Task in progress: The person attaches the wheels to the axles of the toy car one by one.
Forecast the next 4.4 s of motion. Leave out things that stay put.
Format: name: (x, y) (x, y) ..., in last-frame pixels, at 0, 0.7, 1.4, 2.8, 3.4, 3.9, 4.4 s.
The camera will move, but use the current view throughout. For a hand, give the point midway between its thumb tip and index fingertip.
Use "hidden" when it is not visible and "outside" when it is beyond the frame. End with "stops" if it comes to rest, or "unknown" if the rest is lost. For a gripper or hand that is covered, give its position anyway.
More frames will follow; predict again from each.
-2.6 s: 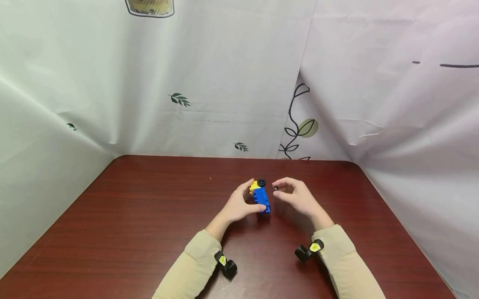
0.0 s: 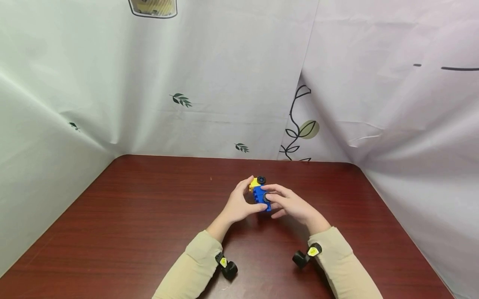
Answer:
blue and yellow toy car: (260, 194) (262, 194) (263, 195) (260, 191) (258, 187) (260, 184) (264, 181)
small black toy wheel: (267, 197) (269, 197) (270, 199) (268, 194) (264, 186) (268, 177) (273, 174)
right hand: (261, 194) (261, 192) (263, 188) (266, 185) (263, 192) (271, 183) (276, 179)

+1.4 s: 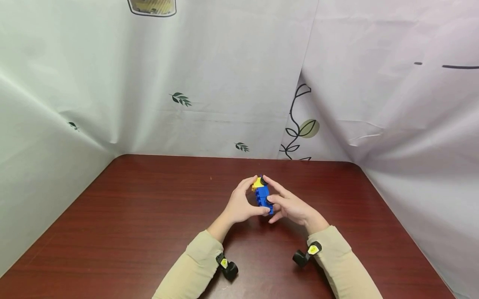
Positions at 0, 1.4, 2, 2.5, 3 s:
blue and yellow toy car: (263, 194) (260, 190) (258, 187) (260, 183) (264, 181)
small black toy wheel: (270, 199) (268, 194) (264, 186) (268, 177) (273, 173)
left hand: (261, 193) (257, 188) (251, 184) stops
right hand: (263, 188) (266, 184) (263, 191) (271, 183) (276, 179)

